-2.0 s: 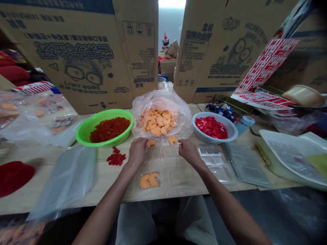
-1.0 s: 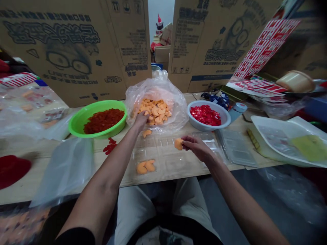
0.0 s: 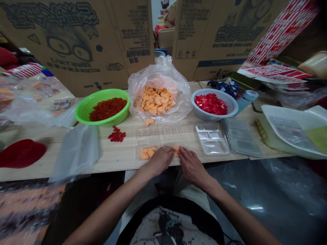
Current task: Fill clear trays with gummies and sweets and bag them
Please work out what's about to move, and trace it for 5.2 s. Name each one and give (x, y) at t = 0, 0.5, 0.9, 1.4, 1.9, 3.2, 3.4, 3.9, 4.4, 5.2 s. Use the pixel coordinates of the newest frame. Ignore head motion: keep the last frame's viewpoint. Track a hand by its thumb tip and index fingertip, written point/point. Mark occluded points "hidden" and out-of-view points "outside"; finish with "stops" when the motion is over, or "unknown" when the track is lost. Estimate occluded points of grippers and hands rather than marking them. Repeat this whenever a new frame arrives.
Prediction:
orange mango-shaped gummy: (176, 150) (178, 155) stops
orange mango-shaped gummy: (173, 149) (169, 157) stops
left hand: (174, 156)/(176, 158) (153, 130)/(156, 129) (152, 119)/(153, 115) (112, 105)/(109, 107) unknown
right hand: (185, 164)/(178, 152) (182, 165)/(175, 156) (178, 162)/(172, 156) (184, 160)/(177, 155) (178, 149)/(175, 139) (134, 133)/(131, 129) (179, 123)/(176, 121) (184, 134)/(180, 132) (179, 137)/(176, 136) (177, 137)/(173, 137)

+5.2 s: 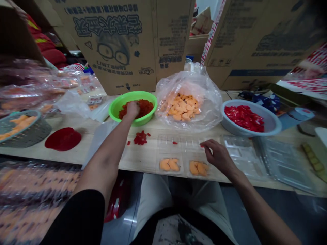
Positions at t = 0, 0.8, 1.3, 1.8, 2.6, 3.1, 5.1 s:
handful of small orange-red gummies: hidden (162, 140) (164, 140) (166, 140) (170, 140) (170, 139) (172, 140)
right hand: (206, 147)/(200, 146) (176, 159)/(170, 155) (174, 163)/(168, 155) (174, 162)/(168, 155) (173, 162)/(168, 157) (172, 162)/(168, 157) (210, 153)/(204, 146)

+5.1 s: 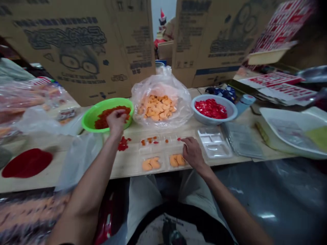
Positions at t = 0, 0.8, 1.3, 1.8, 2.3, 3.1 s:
handful of small orange-red gummies: hidden (164, 130) (163, 137) (169, 137) (171, 137) (176, 137)
right hand: (185, 145)/(180, 140) (194, 141)/(189, 133) (182, 138)/(179, 136) (188, 136)/(184, 134) (187, 144)/(181, 140) (187, 149)/(181, 142)

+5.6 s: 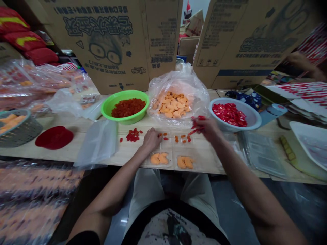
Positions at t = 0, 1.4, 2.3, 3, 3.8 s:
red sweet packet: hidden (148, 124) (150, 128) (150, 128) (161, 133)
red sweet packet: hidden (183, 129) (183, 129) (183, 129) (204, 128)
red sweet packet: (198, 124) (191, 121) (169, 143) (166, 143) (166, 143)
left hand: (160, 137)/(159, 138) (150, 125)/(152, 128) (149, 145)/(149, 143) (158, 154)/(160, 147) (160, 129)/(164, 127)
right hand: (195, 121)/(193, 120) (190, 126)/(188, 123) (176, 143)/(171, 141) (176, 142)/(172, 136) (203, 130)/(203, 132)

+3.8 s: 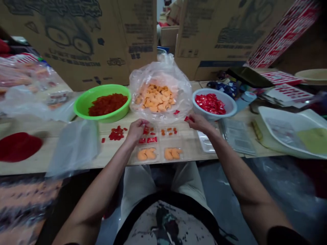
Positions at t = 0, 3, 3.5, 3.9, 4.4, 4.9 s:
red sweet packet: (146, 129) hidden hidden (166, 137) stops
red sweet packet: (188, 119) hidden hidden (175, 136) stops
right hand: (187, 122)/(187, 124) outside outside (256, 149)/(259, 139) (229, 137)/(235, 130) (207, 138)/(211, 128)

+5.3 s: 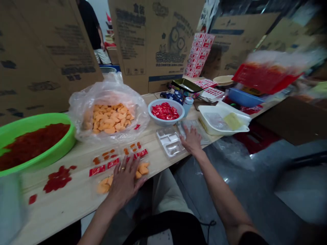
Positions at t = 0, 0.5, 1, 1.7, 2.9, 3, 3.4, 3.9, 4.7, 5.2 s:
clear plastic tray lid: (193, 131) (189, 130) (191, 130) (131, 150) (104, 164) (107, 161) (134, 153) (127, 166) (115, 171) (123, 163)
left hand: (144, 177)/(139, 159) (150, 168)/(150, 157) (181, 139)/(181, 141) (138, 150)/(138, 149) (97, 171)/(102, 171) (94, 171)/(98, 166) (96, 181)/(86, 174) (117, 175)/(118, 169) (119, 171)/(122, 168) (114, 167)/(116, 168)
right hand: (180, 136)/(184, 126) (190, 136)/(194, 125) (191, 129)/(197, 117) (139, 154)/(129, 149) unknown

